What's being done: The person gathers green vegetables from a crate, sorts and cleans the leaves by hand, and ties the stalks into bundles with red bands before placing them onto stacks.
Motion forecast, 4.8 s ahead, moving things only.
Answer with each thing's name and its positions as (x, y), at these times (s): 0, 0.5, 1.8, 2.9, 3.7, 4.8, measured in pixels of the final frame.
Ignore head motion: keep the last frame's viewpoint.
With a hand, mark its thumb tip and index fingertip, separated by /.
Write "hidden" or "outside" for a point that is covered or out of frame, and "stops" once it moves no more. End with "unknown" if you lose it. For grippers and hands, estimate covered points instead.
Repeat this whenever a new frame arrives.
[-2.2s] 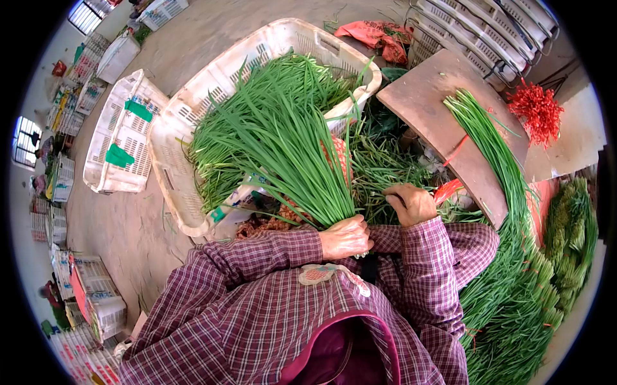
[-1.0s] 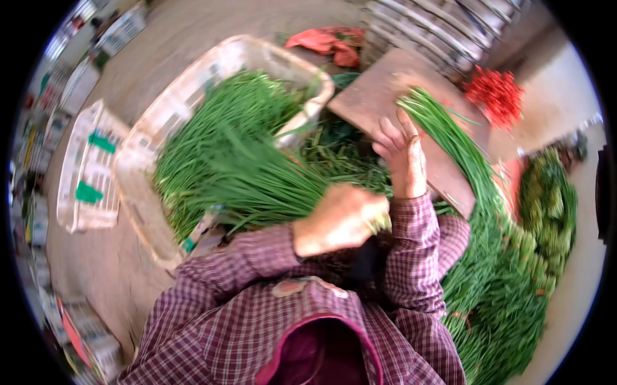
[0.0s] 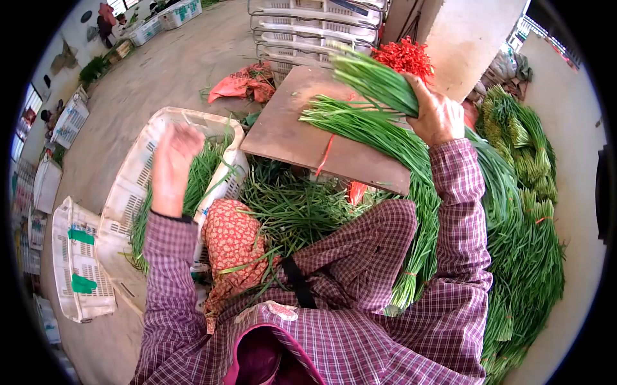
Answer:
bunch of green garlic chives: (410, 98) (349, 116) (374, 126) stops
bunch of green garlic chives: hidden hidden (142, 228) (136, 201) (146, 172) (242, 214)
left hand: (170, 126)/(185, 125) (118, 239)/(123, 238) (122, 281)/(107, 279) (129, 254)/(102, 245) (168, 182)/(153, 157) (252, 249)/(260, 227)
right hand: (401, 113)/(405, 74) (355, 134)/(352, 96) (147, 242)/(134, 227) (142, 207)/(138, 187) (131, 187)/(127, 146) (279, 131)/(245, 118)

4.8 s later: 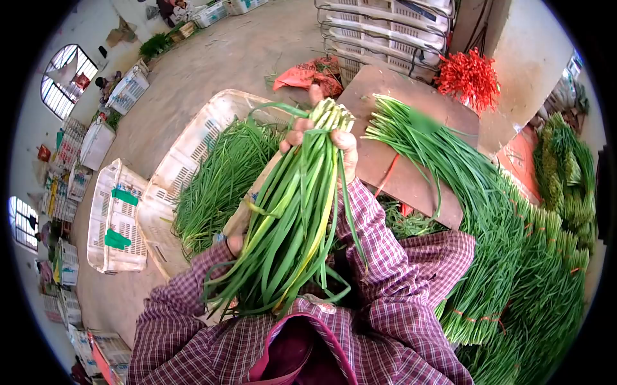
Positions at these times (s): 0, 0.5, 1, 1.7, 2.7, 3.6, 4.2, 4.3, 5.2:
bunch of green garlic chives: (291, 207) (261, 196) (258, 203) (246, 201) (238, 201) (243, 198) (224, 192) (228, 189) (230, 188)
left hand: (294, 242)/(307, 222) (255, 250)/(263, 214) (260, 259)/(260, 219) (234, 256)/(239, 230) (230, 253)/(229, 225) (222, 227)/(221, 197) (186, 207)/(207, 175) (187, 206)/(208, 173) (190, 207)/(203, 175)
right hand: (341, 131)/(308, 113) (328, 139)/(289, 143) (264, 215)/(294, 151) (315, 182)/(325, 174) (284, 182)/(279, 149) (282, 168)/(283, 151) (365, 168)/(372, 155) (338, 163)/(349, 146) (321, 198)/(332, 199)

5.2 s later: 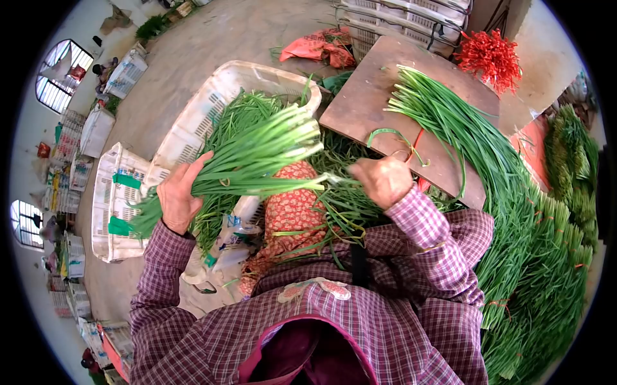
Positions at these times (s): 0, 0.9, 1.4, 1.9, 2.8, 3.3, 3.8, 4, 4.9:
bunch of green garlic chives: (241, 166) (250, 161) (252, 165) (258, 169) (264, 173) (255, 172) (291, 187) (282, 184) (279, 179)
left hand: (195, 189)/(210, 152) (248, 218)/(246, 189) (248, 221)/(246, 192) (256, 223)/(253, 192) (257, 228)/(256, 195) (246, 233)/(244, 202) (271, 243)/(272, 212) (265, 241)/(265, 207) (266, 230)/(264, 205)
right hand: (346, 175)/(357, 176) (278, 131)/(287, 120) (386, 78)/(359, 84) (283, 136)/(294, 133) (299, 126)/(288, 114) (326, 127)/(343, 85) (331, 105)/(319, 112) (327, 116)/(332, 98) (305, 159)/(310, 141)

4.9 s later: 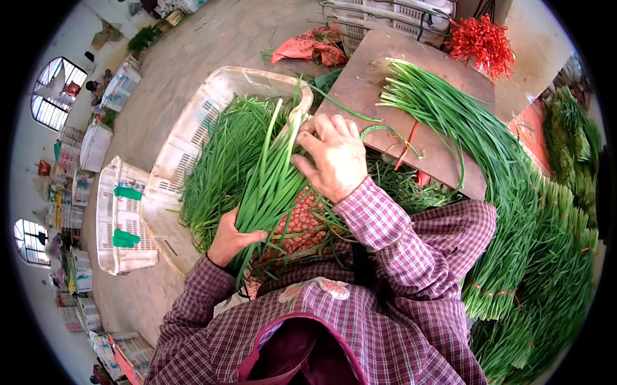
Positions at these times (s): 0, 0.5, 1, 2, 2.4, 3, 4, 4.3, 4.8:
bunch of green garlic chives: (273, 183) (272, 181) (269, 180) (253, 176) (255, 175) (256, 175) (260, 175) (260, 176) (256, 172)
left hand: (264, 235)/(262, 210) (260, 235)/(259, 209) (259, 235)/(258, 209) (246, 228)/(242, 207) stops
right hand: (297, 161)/(300, 143) (301, 141)/(297, 128) (301, 138)/(297, 125) (284, 149)/(286, 128) (280, 146)/(285, 122) (283, 149)/(292, 122) (285, 145)/(288, 134) (344, 99)/(354, 95) (323, 132)/(328, 122)

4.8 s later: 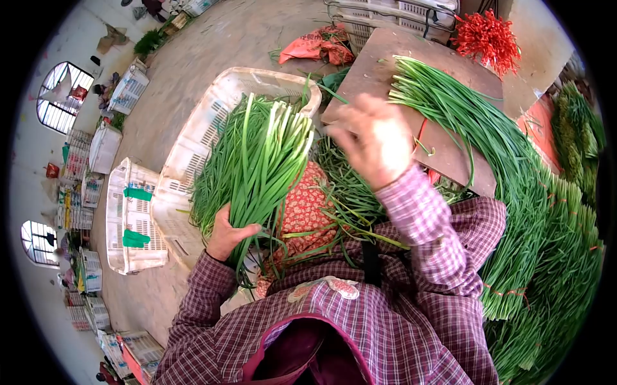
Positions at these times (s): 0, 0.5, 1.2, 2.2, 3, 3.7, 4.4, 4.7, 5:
bunch of green garlic chives: (266, 171) (272, 179) (283, 180) (337, 151) (304, 180) (265, 141) (221, 82) (213, 71) (210, 60)
left hand: (257, 228)/(253, 204) (263, 229)/(258, 206) (265, 229)/(260, 203) (336, 234)/(310, 158) (244, 87)/(258, 63) (207, 44)/(211, 18) (116, 18)/(118, 15) (115, 28)/(115, 32) (123, 9)/(124, 12)
right hand: (332, 130)/(337, 120) (295, 147)/(303, 133) (330, 113)/(336, 107) (322, 148)/(316, 136) (319, 174)/(313, 132) (337, 68)/(338, 62) (344, 181)/(334, 179) (320, 140)/(313, 122) (247, 117)/(230, 81)

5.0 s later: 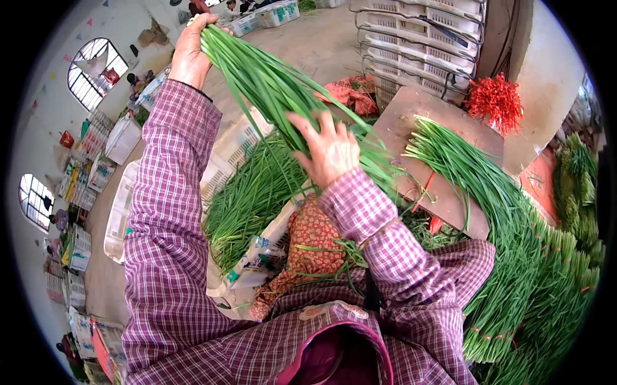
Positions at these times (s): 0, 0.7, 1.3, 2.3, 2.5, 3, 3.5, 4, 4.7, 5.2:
bunch of green garlic chives: (280, 91) (279, 207) (298, 229) (432, 108) (491, 127) (469, 156) (469, 155) (476, 157) stops
left hand: (212, 16)/(211, 18) (350, 240)/(359, 234) (371, 278)/(369, 274) (332, 0)/outside (351, 18)/(356, 13) (456, 138)/(452, 128) (453, 135)/(451, 118) (390, 249)/(390, 248) (444, 165)/(453, 160) (449, 166)/(452, 162)
right hand: (298, 146)/(294, 114) (383, 206)/(380, 198) (342, 224)/(341, 218) (422, 151)/(449, 93) (493, 147)/(495, 103) (457, 173)/(466, 135) (450, 176)/(458, 132) stops

